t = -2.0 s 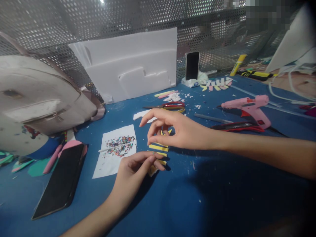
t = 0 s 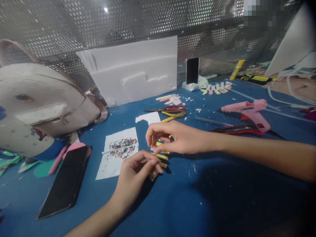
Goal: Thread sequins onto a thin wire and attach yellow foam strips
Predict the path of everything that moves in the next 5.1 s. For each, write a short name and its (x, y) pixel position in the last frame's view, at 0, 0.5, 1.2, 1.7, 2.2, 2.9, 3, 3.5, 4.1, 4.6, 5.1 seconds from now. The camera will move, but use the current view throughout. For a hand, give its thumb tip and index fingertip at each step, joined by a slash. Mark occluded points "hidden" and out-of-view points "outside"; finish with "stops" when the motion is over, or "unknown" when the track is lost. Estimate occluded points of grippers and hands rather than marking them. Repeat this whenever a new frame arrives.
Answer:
thin wire: (157, 159) (160, 164) (162, 167) (162, 167) (162, 167) (162, 167) (162, 167) (159, 163) (151, 154) stops
tiny sequin: hidden hidden hidden hidden hidden hidden hidden (129, 135) (149, 147) stops
left hand: (158, 158)/(158, 166) (161, 162)/(163, 172) (162, 166)/(164, 173) (161, 166)/(164, 173) (161, 166)/(164, 173) (162, 166)/(164, 173) (161, 166)/(164, 172) (159, 162)/(161, 171) (150, 154)/(153, 162) stops
right hand: (158, 151)/(152, 148) (153, 147)/(149, 142) (136, 139)/(130, 140) (134, 140)/(130, 141) (134, 140)/(129, 143) (134, 143)/(129, 145) (133, 144)/(130, 146) (131, 136)/(131, 137) (153, 151)/(152, 148) stops

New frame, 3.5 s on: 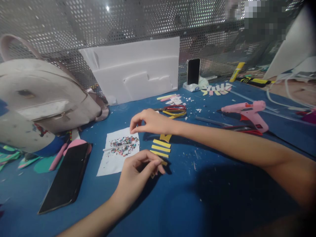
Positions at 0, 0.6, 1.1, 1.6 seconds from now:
thin wire: (160, 160) (152, 151) stops
tiny sequin: (131, 133) (151, 144) stops
left hand: (160, 159)/(162, 168) (152, 151)/(154, 159) stops
right hand: (132, 134)/(133, 135) (156, 147)/(154, 145) stops

